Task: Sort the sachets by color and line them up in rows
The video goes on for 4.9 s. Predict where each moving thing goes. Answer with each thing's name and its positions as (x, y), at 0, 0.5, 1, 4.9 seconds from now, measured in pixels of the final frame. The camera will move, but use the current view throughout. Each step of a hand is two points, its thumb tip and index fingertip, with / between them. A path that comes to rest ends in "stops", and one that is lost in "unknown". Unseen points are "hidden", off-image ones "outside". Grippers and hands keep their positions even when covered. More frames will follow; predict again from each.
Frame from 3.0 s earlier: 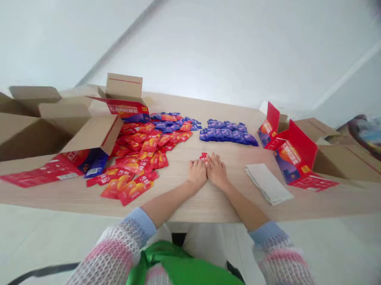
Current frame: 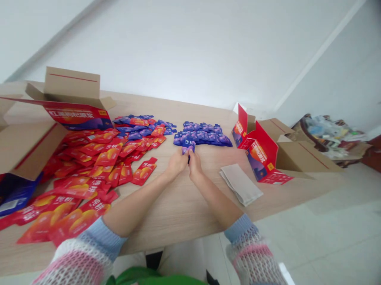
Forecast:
left hand: (187, 151)/(188, 153) (191, 177)/(194, 178) (191, 180)/(194, 180) (185, 163)/(189, 162)

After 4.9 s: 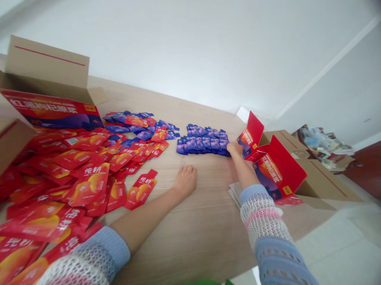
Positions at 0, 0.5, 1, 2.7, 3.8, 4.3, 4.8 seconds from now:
purple sachet: hidden hidden hidden hidden (225, 152) (214, 147) (206, 144)
left hand: (192, 177)/(195, 175) (193, 178)/(195, 174) (160, 151)/(158, 150) unknown

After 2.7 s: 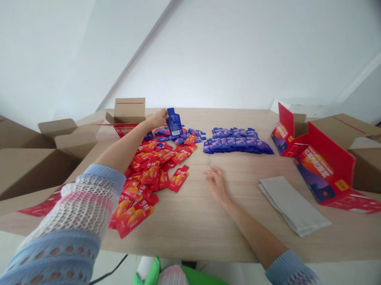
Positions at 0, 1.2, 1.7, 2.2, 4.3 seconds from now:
purple sachet: hidden (246, 146) (237, 144) (230, 142) hidden
right hand: (207, 176)/(203, 174) (250, 141)/(247, 150) unknown

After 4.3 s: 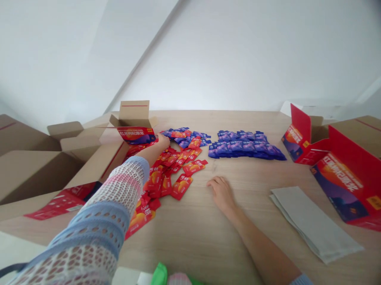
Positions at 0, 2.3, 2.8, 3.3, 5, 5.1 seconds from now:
purple sachet: hidden (255, 150) (234, 145) (229, 146) hidden hidden
left hand: (175, 141)/(173, 141) (212, 168)/(213, 161) (213, 169)/(211, 161) (212, 167)/(206, 161) (223, 151)/(227, 148) (222, 151)/(228, 147)
right hand: (216, 188)/(207, 187) (260, 145)/(263, 147) (232, 140)/(236, 139) (232, 140)/(232, 139) (266, 143)/(260, 148) (265, 144)/(260, 149)

